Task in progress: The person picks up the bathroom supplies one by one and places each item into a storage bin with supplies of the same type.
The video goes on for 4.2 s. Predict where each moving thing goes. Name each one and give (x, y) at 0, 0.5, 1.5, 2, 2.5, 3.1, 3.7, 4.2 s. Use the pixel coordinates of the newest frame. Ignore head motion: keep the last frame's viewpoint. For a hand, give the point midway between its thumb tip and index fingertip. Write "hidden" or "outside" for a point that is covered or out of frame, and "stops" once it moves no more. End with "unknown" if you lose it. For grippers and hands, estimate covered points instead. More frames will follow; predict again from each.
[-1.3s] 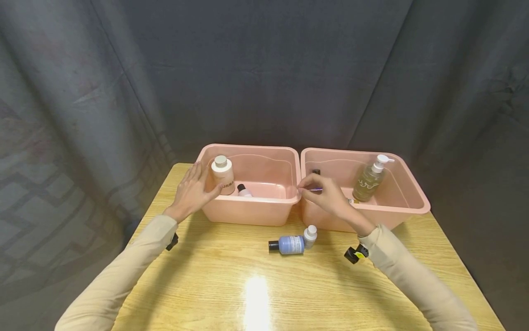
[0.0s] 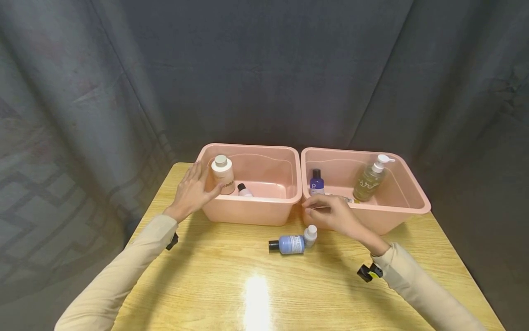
right hand: (310, 211) (312, 219) (312, 230) (313, 232) (313, 234) (313, 233) (316, 228) (318, 224)

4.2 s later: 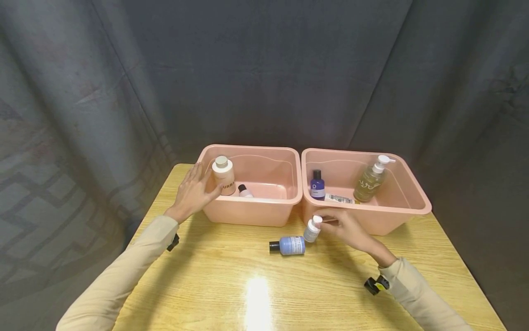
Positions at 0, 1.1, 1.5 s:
right hand: (319, 224) (317, 215) (316, 212)

